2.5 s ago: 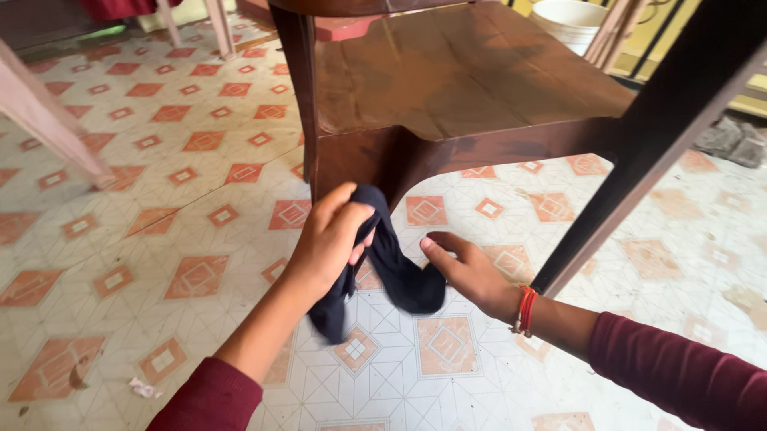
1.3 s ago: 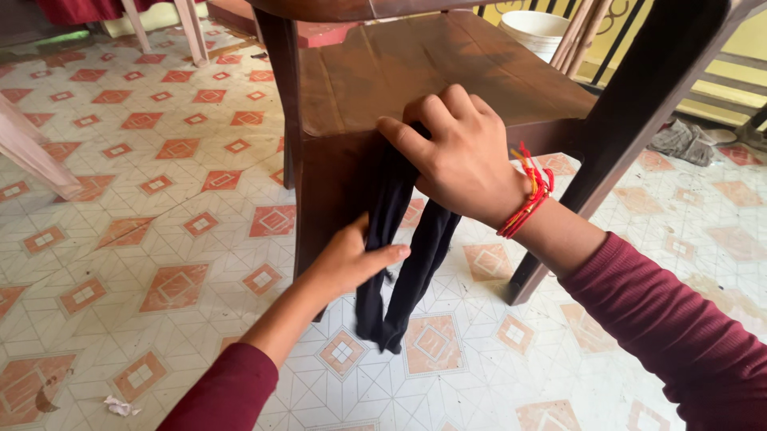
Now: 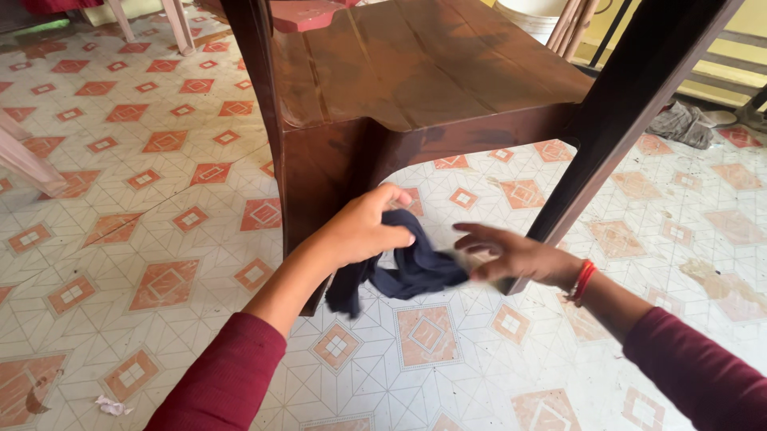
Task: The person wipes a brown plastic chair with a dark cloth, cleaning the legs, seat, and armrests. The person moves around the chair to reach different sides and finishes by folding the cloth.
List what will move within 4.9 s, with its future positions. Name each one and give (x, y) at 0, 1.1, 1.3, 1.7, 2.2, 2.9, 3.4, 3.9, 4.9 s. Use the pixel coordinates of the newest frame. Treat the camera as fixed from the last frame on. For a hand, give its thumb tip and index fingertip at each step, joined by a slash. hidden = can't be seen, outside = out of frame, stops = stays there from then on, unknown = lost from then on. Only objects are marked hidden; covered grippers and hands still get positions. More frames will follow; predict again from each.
dark navy cloth: (398, 263) (561, 142) (451, 136) (542, 129) (455, 154) (415, 116) (367, 272) (386, 251) (372, 296)
left hand: (411, 237)/(411, 205) (409, 208)/(400, 188) (397, 192)/(394, 182) (373, 193)/(371, 186) (367, 192)/(366, 186) (325, 186)/(324, 183) (380, 219)/(366, 181) (399, 229)/(401, 215) (335, 256)/(322, 240)
right hand: (481, 274)/(458, 222) (543, 158)/(573, 119) (427, 171)/(410, 148) (519, 144)/(521, 117) (447, 180)/(445, 166) (427, 146)/(412, 132) (384, 261)/(354, 242) (405, 249)/(396, 218) (450, 273)/(441, 273)

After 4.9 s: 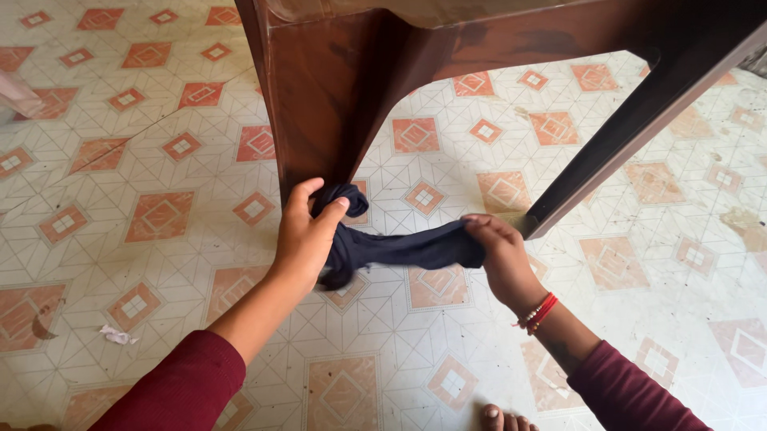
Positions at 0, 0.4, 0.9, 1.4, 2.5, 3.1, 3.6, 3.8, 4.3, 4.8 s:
dark navy cloth: (383, 248) (358, 254) (372, 225) (432, 165) (399, 176) (419, 153) (411, 206) (369, 242) (364, 306) (376, 313)
left hand: (342, 202)/(327, 183) (367, 199)/(369, 166) (362, 167)/(373, 140) (333, 187)/(319, 186) (353, 86)/(333, 95) (322, 29)/(328, 47) (317, 14)/(303, 46) (323, 121)/(311, 141) (319, 232)/(318, 231) (331, 357)/(328, 352)
right hand: (472, 225)/(461, 224) (392, 265)/(383, 233) (391, 211)/(386, 223) (504, 93)/(468, 86) (502, 92)/(495, 89) (557, 50)/(555, 46) (547, 62)/(532, 62) (479, 144)/(459, 156) (430, 258)/(429, 256) (431, 358)/(429, 353)

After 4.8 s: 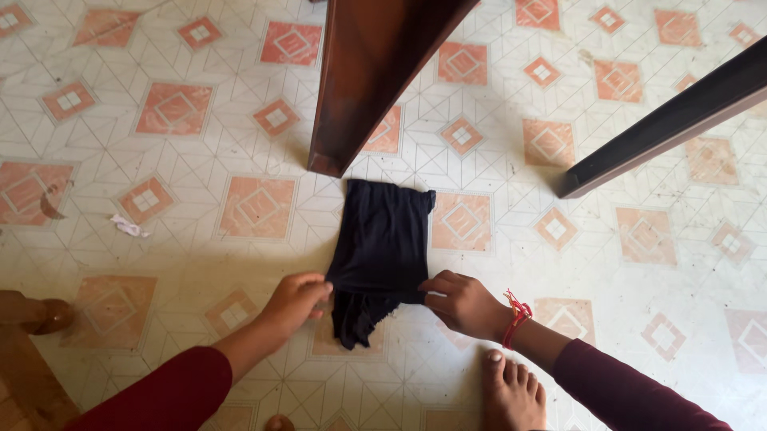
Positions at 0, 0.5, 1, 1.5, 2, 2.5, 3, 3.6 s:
dark navy cloth: (381, 251) (384, 265) (392, 269) (406, 235) (406, 264) (405, 280) (406, 283) (454, 208)
left hand: (327, 286)/(324, 280) (322, 331)/(320, 327) (378, 211)/(379, 189) (392, 168)/(387, 163) (378, 292)/(369, 288) (395, 249)/(386, 242) (423, 259)/(412, 240) (473, 179)/(466, 173)
right hand: (430, 308)/(429, 302) (445, 319)/(446, 292) (428, 219)/(433, 201) (459, 186)/(458, 176) (453, 289)/(448, 282) (441, 244)/(444, 235) (434, 283)/(457, 259) (489, 198)/(451, 198)

